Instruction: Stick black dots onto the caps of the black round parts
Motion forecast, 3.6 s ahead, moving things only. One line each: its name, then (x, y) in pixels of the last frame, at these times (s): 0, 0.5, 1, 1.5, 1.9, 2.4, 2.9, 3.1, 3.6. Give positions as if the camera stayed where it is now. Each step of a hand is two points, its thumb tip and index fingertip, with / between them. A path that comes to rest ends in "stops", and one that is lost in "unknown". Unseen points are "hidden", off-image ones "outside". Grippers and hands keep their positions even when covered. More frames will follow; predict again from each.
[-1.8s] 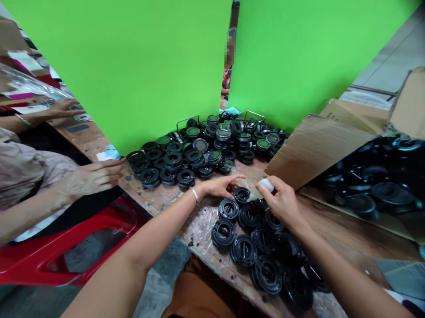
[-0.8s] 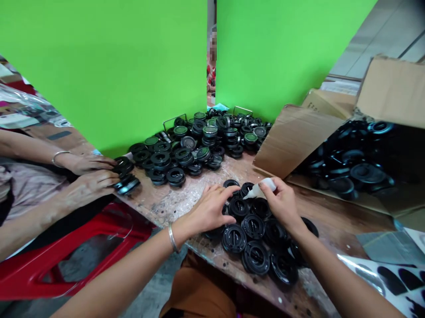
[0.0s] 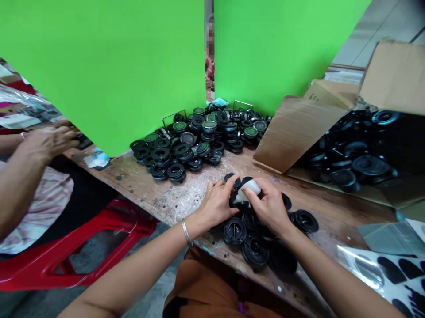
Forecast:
small white glue bottle: (248, 190) (248, 183) (276, 174) (275, 169) (272, 171) (258, 171) (260, 166) (267, 166) (275, 174)
left hand: (238, 210)/(240, 176) (238, 210)/(239, 176) (237, 208)/(237, 174) (251, 194)/(253, 162) stops
right hand: (246, 188)/(247, 193) (246, 179)/(247, 184) (281, 165)/(280, 171) (273, 163)/(274, 169) (269, 167)/(272, 173) (257, 167)/(259, 172) (258, 163)/(261, 168) (265, 162)/(266, 166) (274, 171)/(276, 175)

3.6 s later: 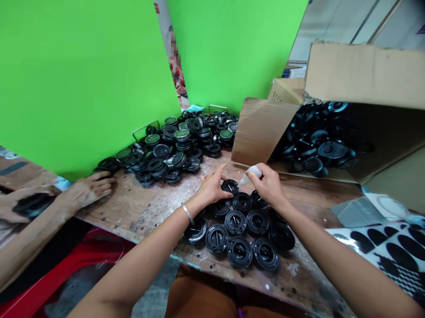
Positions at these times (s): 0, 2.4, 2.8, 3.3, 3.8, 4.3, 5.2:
thin white ring: hidden hidden hidden (411, 206) (290, 207) (286, 209) (284, 207)
left hand: (233, 196)/(228, 165) (238, 247)/(232, 229) (254, 241)/(258, 231) (270, 241)/(275, 230) (288, 229)/(285, 212) (285, 227)/(275, 208) (286, 225)/(283, 210)
right hand: (249, 172)/(252, 176) (397, 205)/(397, 197) (376, 206)/(382, 209) (412, 199)/(407, 201) (295, 200)/(294, 203) (290, 204)/(292, 205) (287, 203)/(293, 206)

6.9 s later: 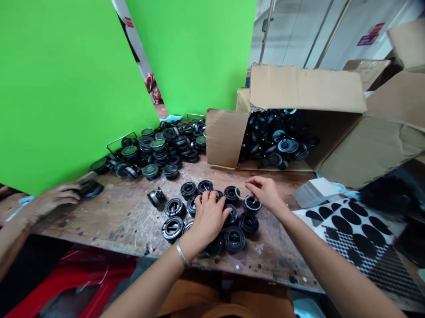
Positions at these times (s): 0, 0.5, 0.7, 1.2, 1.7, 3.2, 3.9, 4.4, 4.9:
thin white ring: (243, 191) (232, 192) stops
left hand: (230, 208)/(227, 199) (231, 208)/(228, 197) (230, 209)/(227, 198) (232, 206)/(229, 196) (231, 209)/(227, 196) (230, 218)/(232, 206) (228, 228)/(230, 214) (234, 236)/(238, 222) (235, 236)/(239, 221)
right hand: (246, 184)/(245, 186) (238, 187)/(234, 190) (236, 189)/(237, 191) (233, 189)/(236, 188) (232, 188)/(237, 188) (316, 194)/(320, 193) (315, 191)/(320, 193) (316, 191)/(315, 190) (292, 192)/(293, 193)

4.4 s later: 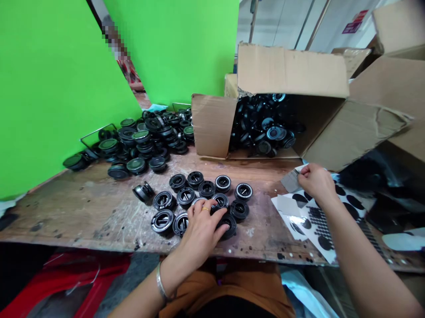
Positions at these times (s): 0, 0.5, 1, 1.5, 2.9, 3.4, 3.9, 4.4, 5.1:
thin white ring: hidden (274, 183) (240, 209) stops
left hand: (225, 224)/(228, 211) (226, 224)/(229, 210) (232, 229)/(233, 211) (233, 228)/(234, 211) (233, 222)/(236, 210) (227, 223)/(232, 211) (222, 220)/(227, 208) (217, 223)/(222, 210) (211, 247)/(217, 227)
right hand: (300, 176)/(300, 175) (279, 178)/(280, 178) (246, 203)/(245, 205) (250, 201)/(253, 206) (358, 203)/(355, 204) (308, 173)/(303, 171) unknown

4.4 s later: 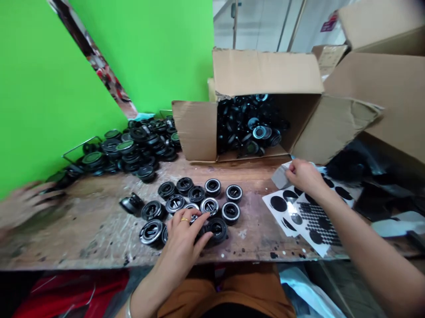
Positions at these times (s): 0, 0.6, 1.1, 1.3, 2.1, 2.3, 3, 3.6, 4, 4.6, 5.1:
thin white ring: hidden hidden hidden hidden hidden hidden (272, 169) (210, 210) stops
left hand: (206, 229)/(210, 215) (201, 254)/(206, 233) (205, 260)/(209, 236) (206, 258)/(209, 235) (203, 231)/(206, 217) (202, 229)/(204, 215) (199, 234)/(199, 217) (204, 231)/(201, 213) (206, 232)/(203, 214) (201, 222)/(204, 208) (208, 218)/(209, 206)
right hand: (289, 170)/(290, 172) (225, 217)/(226, 220) (227, 233)/(220, 229) (230, 240)/(220, 229) (323, 217)/(327, 221) (328, 230)/(332, 228) (275, 170)/(278, 170) (214, 199)/(212, 203) (217, 198)/(216, 203) (291, 173)/(292, 170) (296, 175)/(293, 168)

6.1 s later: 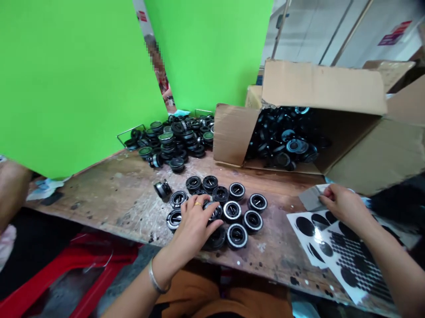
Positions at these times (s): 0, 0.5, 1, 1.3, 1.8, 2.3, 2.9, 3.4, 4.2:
thin white ring: hidden (233, 190) (220, 195) stops
thin white ring: hidden hidden hidden hidden hidden hidden hidden (232, 210) (212, 213)
left hand: (217, 219)/(219, 204) (211, 214)/(210, 200) (216, 210)/(214, 198) (218, 211)/(215, 197) (216, 206)/(216, 197) (201, 200)/(201, 192) (191, 216)/(191, 210) (199, 231)/(201, 216) (205, 234)/(206, 216)
right hand: (323, 197)/(329, 199) (237, 187)/(235, 188) (228, 190)/(222, 191) (230, 195)/(222, 195) (320, 193)/(332, 185) (387, 241)/(389, 245) (320, 198)/(327, 200) (238, 201)/(236, 204) (224, 212)/(218, 214)

